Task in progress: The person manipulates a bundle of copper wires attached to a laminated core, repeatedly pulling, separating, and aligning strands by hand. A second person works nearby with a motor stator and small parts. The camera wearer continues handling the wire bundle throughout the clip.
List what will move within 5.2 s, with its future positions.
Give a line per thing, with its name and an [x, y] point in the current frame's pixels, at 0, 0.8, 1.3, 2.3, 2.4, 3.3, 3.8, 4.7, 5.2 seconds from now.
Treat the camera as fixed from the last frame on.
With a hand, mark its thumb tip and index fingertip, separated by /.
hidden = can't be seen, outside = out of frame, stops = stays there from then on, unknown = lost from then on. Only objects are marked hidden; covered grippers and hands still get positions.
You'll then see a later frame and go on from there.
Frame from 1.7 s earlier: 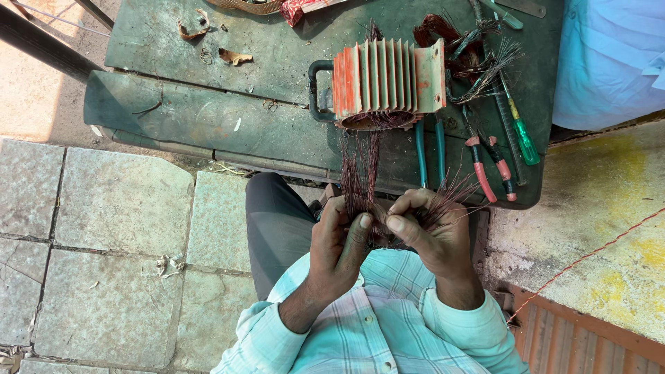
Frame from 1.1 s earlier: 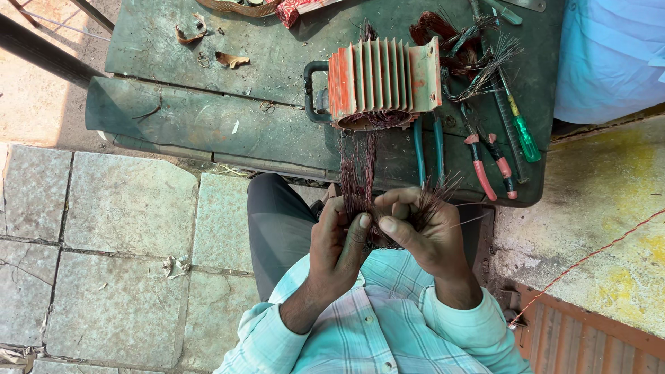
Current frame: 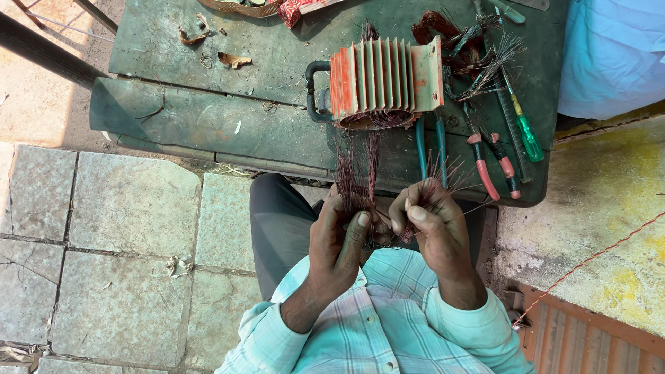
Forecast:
left hand: [364, 216]/[367, 201] [367, 216]/[368, 207] [370, 218]/[370, 209] [377, 224]/[376, 210] stops
right hand: [415, 209]/[409, 208] [403, 207]/[397, 200] [398, 208]/[395, 207] [391, 214]/[388, 206] [391, 214]/[388, 207] [393, 216]/[389, 209] [394, 215]/[393, 206] [394, 211]/[387, 196] [399, 208]/[401, 208]

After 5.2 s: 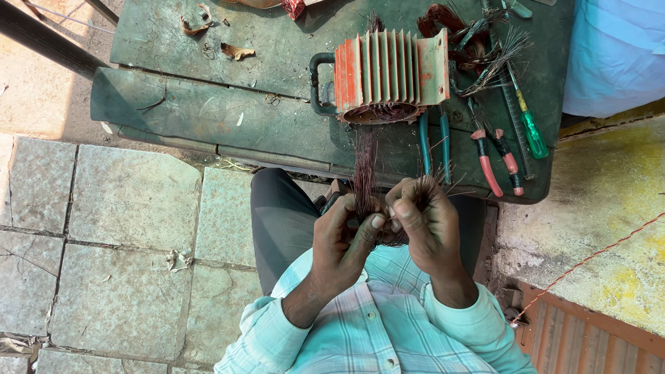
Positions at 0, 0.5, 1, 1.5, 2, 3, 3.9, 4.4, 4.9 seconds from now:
right hand: [402, 204]/[404, 204] [397, 205]/[394, 203] [392, 207]/[388, 199] [406, 201]/[399, 202] [386, 210]/[384, 203] [401, 203]/[394, 193] [390, 209]/[385, 199] [413, 198]/[404, 206] [398, 207]/[394, 204]

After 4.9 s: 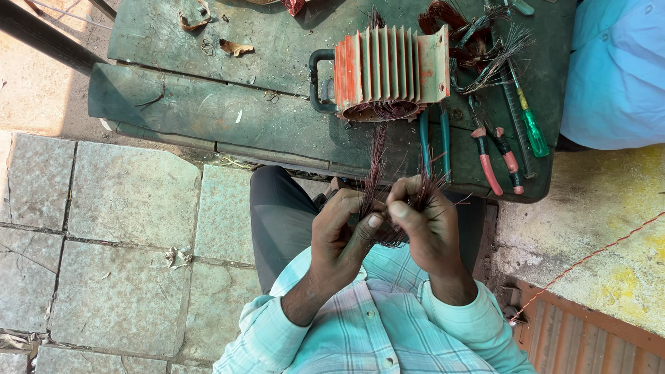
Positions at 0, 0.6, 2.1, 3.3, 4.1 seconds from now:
left hand: [380, 218]/[380, 205] [376, 217]/[384, 198] [374, 212]/[373, 206] [374, 213]/[372, 204] [367, 210]/[369, 207]
right hand: [398, 205]/[394, 202] [407, 197]/[398, 190] [391, 201]/[386, 197] [387, 205]/[384, 191] [386, 204]/[383, 198]

